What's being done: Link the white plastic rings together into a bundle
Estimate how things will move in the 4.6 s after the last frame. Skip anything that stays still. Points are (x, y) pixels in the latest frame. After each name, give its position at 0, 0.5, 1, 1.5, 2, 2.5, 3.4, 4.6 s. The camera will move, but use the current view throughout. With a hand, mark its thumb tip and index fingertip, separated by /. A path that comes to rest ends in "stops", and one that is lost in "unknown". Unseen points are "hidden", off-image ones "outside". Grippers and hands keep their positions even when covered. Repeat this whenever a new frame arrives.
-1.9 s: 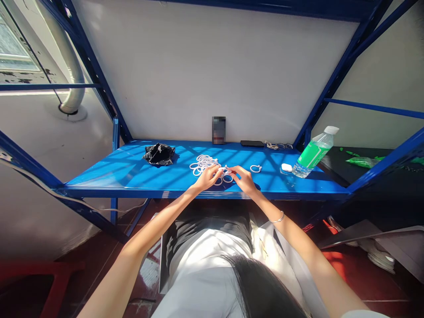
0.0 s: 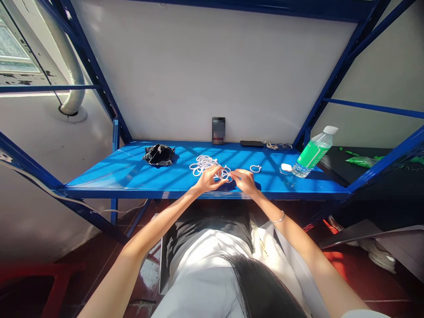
white plastic ring: (224, 174) (217, 182) stops
white plastic ring: (255, 169) (255, 169) (255, 168) (228, 168) (224, 171) (226, 169) (223, 171) (223, 174)
left hand: (228, 180)/(225, 173) (222, 169)/(218, 161) (217, 168)/(213, 158) (224, 172)/(224, 163) (224, 174)/(225, 174) (222, 170)/(222, 169) (228, 177)/(226, 166) (230, 181)/(226, 171)
right hand: (230, 174)/(227, 176) (237, 169)/(236, 163) (248, 167)/(243, 164) (231, 169)/(230, 164) (228, 173)/(226, 167) (228, 173)/(229, 169) (228, 174)/(227, 171) (229, 173)/(230, 176)

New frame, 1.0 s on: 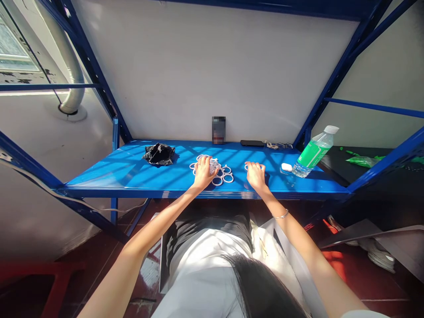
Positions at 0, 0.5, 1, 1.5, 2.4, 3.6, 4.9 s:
white plastic ring: (256, 168) (228, 167) (224, 171) (226, 168) (224, 171) (224, 174) (205, 180)
left hand: (217, 167)/(213, 157) (224, 172)/(224, 163) (224, 174)/(225, 174) (222, 169)/(222, 169) (228, 177)/(226, 166) (230, 181)/(227, 170) (202, 158)/(197, 159)
right hand: (249, 167)/(243, 164) (232, 169)/(230, 164) (228, 172)/(226, 166) (228, 173)/(229, 169) (229, 174)/(227, 170) (230, 173)/(230, 176) (222, 181)/(218, 167)

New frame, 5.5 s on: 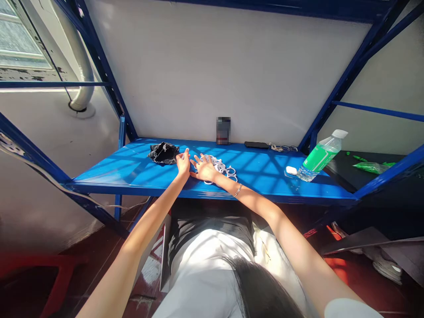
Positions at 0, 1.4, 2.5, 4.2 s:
pile of white plastic rings: (217, 168) (266, 173) stops
white plastic ring: (186, 155) (217, 164) (221, 169) hidden
left hand: (186, 148)/(185, 154) (219, 161)/(218, 167) (224, 164)/(215, 172) (210, 163)/(211, 165)
right hand: (190, 173)/(190, 160) (243, 158)/(240, 158) (219, 161)/(228, 169) (237, 153)/(235, 157)

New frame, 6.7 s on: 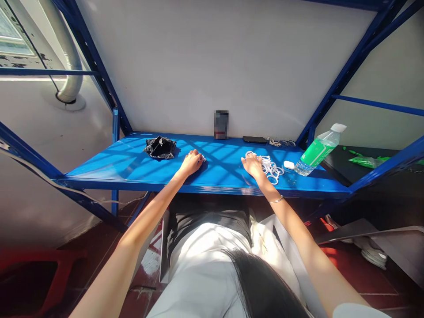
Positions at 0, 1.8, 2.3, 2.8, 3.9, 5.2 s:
white plastic ring: (249, 155) (224, 168) (225, 169) (207, 155) (201, 158) (201, 158)
right hand: (241, 157)/(242, 159) (223, 175)/(227, 177) (226, 172)/(233, 175) (240, 164)/(238, 160) (227, 169)/(225, 167) (229, 164)/(235, 175)

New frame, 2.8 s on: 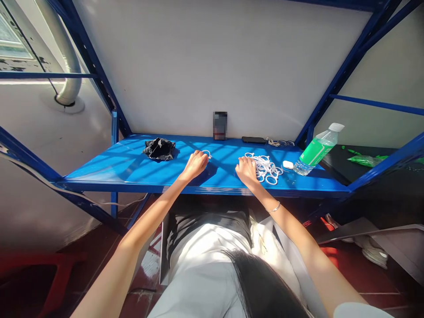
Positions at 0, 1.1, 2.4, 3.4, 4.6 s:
white plastic ring: hidden (223, 165) (226, 170) hidden (200, 157)
white plastic ring: hidden hidden hidden (230, 162) (224, 169)
left hand: (207, 159)/(207, 163) (224, 162)/(226, 168) (227, 163)/(218, 174) (207, 158)/(208, 158) (228, 172)/(222, 177)
right hand: (239, 165)/(237, 160) (226, 169)/(224, 167) (228, 164)/(234, 176) (231, 168)/(226, 168) (225, 173)/(228, 178)

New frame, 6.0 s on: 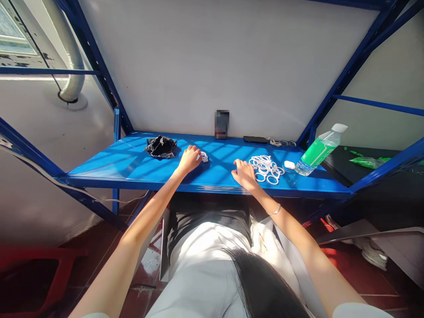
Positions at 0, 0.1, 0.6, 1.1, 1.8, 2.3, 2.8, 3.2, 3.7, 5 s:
white plastic ring: hidden hidden (229, 170) (227, 175) (225, 171) (227, 174) (227, 170) (201, 156) (194, 165) (190, 168)
white plastic ring: hidden hidden hidden (250, 167) (250, 167) (250, 167) (250, 167) (239, 168) (228, 170) (229, 171)
left hand: (201, 155)/(201, 157) (202, 155)/(202, 155) (225, 171)/(227, 169) (226, 170)/(225, 172) (230, 170)/(226, 174) unknown
right hand: (234, 169)/(232, 165) (233, 171)/(229, 166) (233, 169)/(229, 164) (227, 172)/(225, 169) (227, 168)/(227, 170) (228, 171)/(237, 179) (229, 166)/(237, 177) (240, 164)/(240, 163) (233, 170)/(227, 169) (230, 167)/(227, 166)

